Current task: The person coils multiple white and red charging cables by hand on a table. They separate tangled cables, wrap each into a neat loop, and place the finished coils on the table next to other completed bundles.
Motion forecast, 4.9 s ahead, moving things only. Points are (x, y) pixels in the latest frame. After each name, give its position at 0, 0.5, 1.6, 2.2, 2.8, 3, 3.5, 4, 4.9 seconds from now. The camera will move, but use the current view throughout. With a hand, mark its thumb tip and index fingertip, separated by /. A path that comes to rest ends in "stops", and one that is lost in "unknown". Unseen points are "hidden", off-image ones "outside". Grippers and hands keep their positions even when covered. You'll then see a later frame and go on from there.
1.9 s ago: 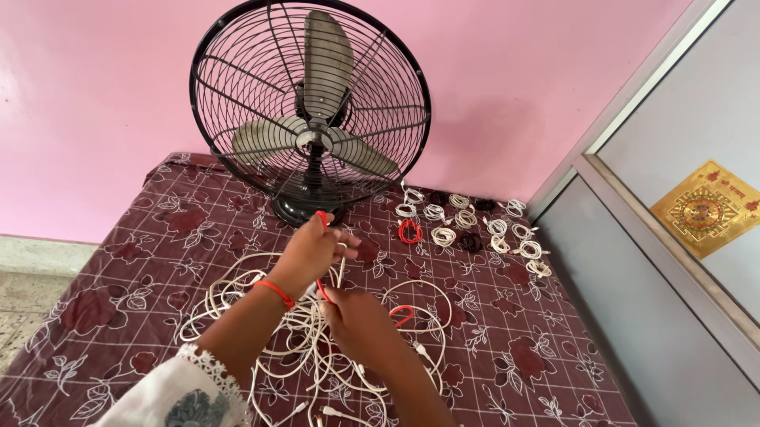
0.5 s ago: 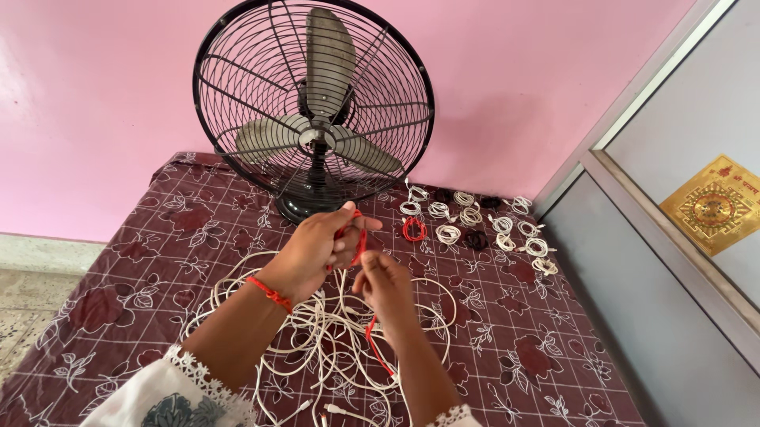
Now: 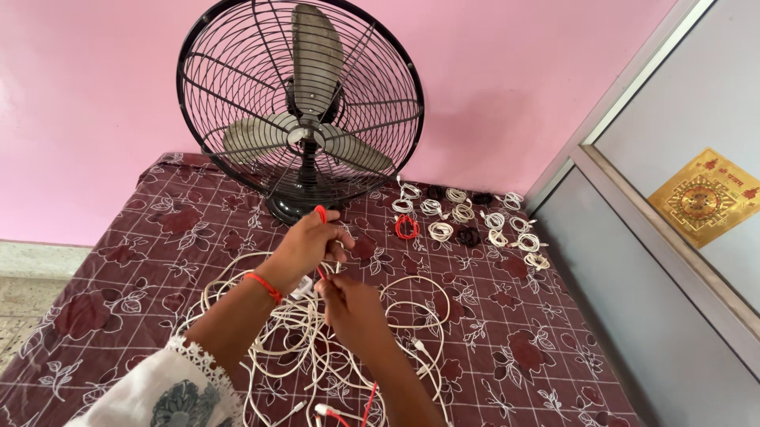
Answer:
red charging cable: (322, 251) (343, 272) (339, 295) (332, 295) (341, 277) (341, 283) (329, 273) stops
left hand: (333, 228)/(336, 215) (341, 274)/(343, 266) (331, 261)/(338, 284) (311, 276)/(312, 276) (332, 254)/(332, 254) (339, 261)/(340, 267) (325, 258)/(324, 257) (328, 268)/(322, 261) (325, 257)/(331, 271)
right hand: (323, 283)/(315, 291) (328, 292)/(333, 290) (340, 261)/(342, 268) (326, 273)/(336, 276) (344, 249)/(345, 251) (339, 251)/(343, 253) (325, 255)/(334, 258) (326, 257)/(324, 261) (343, 253)/(336, 251)

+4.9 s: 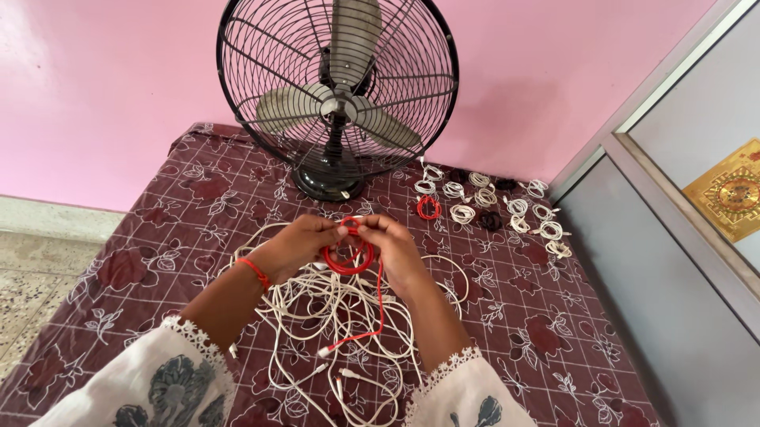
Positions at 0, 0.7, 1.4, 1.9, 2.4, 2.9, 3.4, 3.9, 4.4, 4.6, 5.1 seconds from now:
red charging cable: (349, 250) (341, 258) (343, 262) (349, 270) (352, 272) (344, 267) (332, 267) (325, 280) (343, 286) (349, 286) (351, 290)
left hand: (344, 229)/(349, 244) (336, 231)/(346, 234) (342, 250)/(344, 246) (346, 257)/(353, 254) (357, 259)/(361, 253) (352, 251)/(354, 251) (343, 248)/(337, 254) (337, 262)/(331, 258) (356, 268)/(350, 266) (362, 269)/(357, 267) (364, 281)/(362, 243)
right hand: (362, 227)/(355, 224) (359, 243)/(351, 236) (352, 249)/(349, 234) (351, 254)/(352, 246) (359, 256)/(371, 236) (367, 258)/(358, 242) (363, 253)/(365, 248) (356, 253)/(358, 254) (374, 264)/(365, 249) (378, 261)/(374, 238) (379, 277)/(371, 257)

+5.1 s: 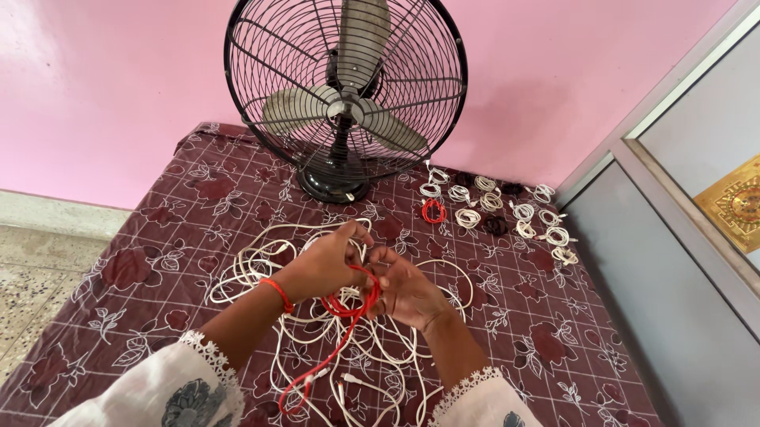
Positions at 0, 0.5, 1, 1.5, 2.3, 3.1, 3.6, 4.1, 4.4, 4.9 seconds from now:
red charging cable: (353, 294) (354, 295) (350, 296) (354, 285) (355, 285) (352, 289) (348, 281) (352, 271) (354, 265) (357, 273)
left hand: (366, 285)/(365, 247) (367, 270)/(370, 251) (355, 279)/(372, 260) (352, 272)/(362, 258) (359, 269)/(366, 261) (351, 277)/(357, 256) (361, 269)/(362, 275) (352, 254)/(354, 264) (354, 246)/(363, 254) (366, 231)/(385, 242)
right hand: (381, 282)/(373, 262) (374, 273)/(379, 260) (359, 279)/(365, 267) (361, 268)/(371, 259) (365, 265)/(361, 261) (369, 278)/(370, 280) (368, 272)/(366, 266) (380, 250)/(364, 263) (371, 265)/(351, 280) (364, 268)/(353, 281)

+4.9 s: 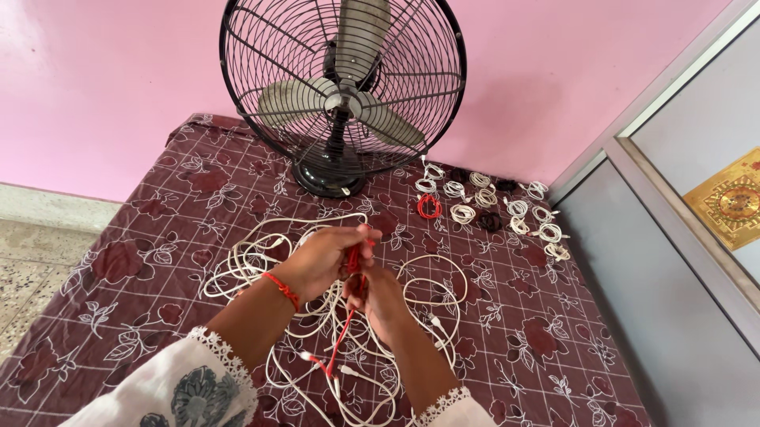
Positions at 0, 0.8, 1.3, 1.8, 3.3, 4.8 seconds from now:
red charging cable: (354, 267) (342, 235) (373, 237) (367, 244) (363, 255) (361, 256)
left hand: (364, 225)/(382, 237) (363, 222)/(348, 239) (374, 234)/(365, 263) (365, 207)/(378, 235) (365, 220)/(359, 263) (355, 244)/(362, 220)
right hand: (361, 262)/(349, 275) (357, 272)/(353, 272) (384, 228)/(379, 222) (373, 253)/(363, 255) (375, 231)/(371, 237) (372, 248)/(377, 226)

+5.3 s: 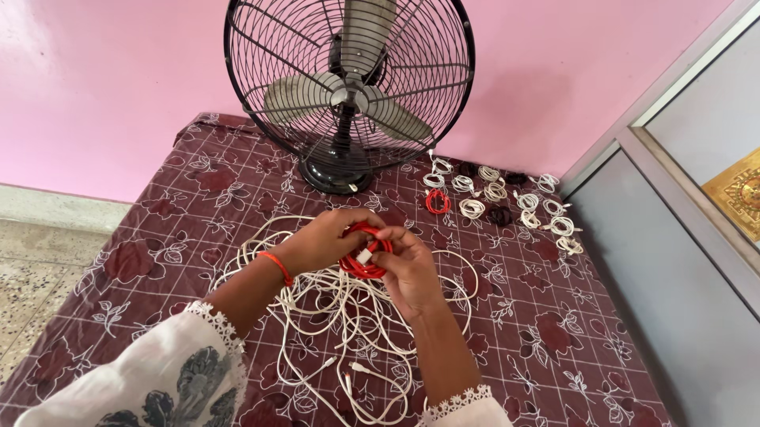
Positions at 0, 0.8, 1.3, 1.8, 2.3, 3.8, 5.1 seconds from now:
red charging cable: (367, 253) (349, 258) (336, 271) (340, 278) (356, 285) (355, 285) (363, 279)
left hand: (365, 237)/(381, 229) (355, 242)/(370, 238) (341, 254)/(354, 251) (344, 263)/(356, 256) (348, 275)/(354, 256) (362, 270)/(362, 265) (362, 264)/(370, 258)
right hand: (372, 254)/(378, 238) (364, 248)/(360, 243) (351, 265)/(349, 254) (352, 262)/(355, 256) (372, 257)/(364, 260) (360, 283)/(365, 266) (369, 277)/(370, 256)

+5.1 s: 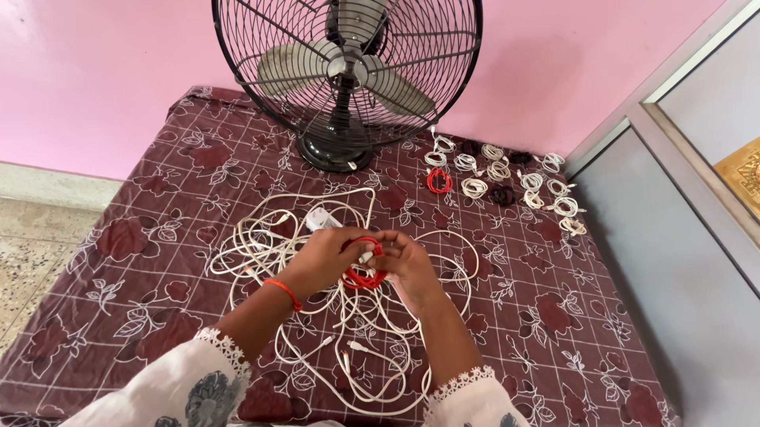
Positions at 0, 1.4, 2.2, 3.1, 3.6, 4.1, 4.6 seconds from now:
red charging cable: (365, 262) (359, 256) (379, 257) (367, 260) (365, 262) (368, 255) (365, 254)
left hand: (364, 246)/(372, 241) (347, 232)/(357, 241) (363, 247)/(358, 237) (360, 226)/(357, 234) (355, 252)/(347, 255) (359, 246)/(366, 252) (360, 246)/(355, 218)
right hand: (371, 260)/(372, 238) (377, 254)/(372, 254) (396, 255)/(393, 249) (380, 255)/(376, 247) (376, 257)/(373, 249) (381, 246)/(373, 234) (384, 249)/(374, 239)

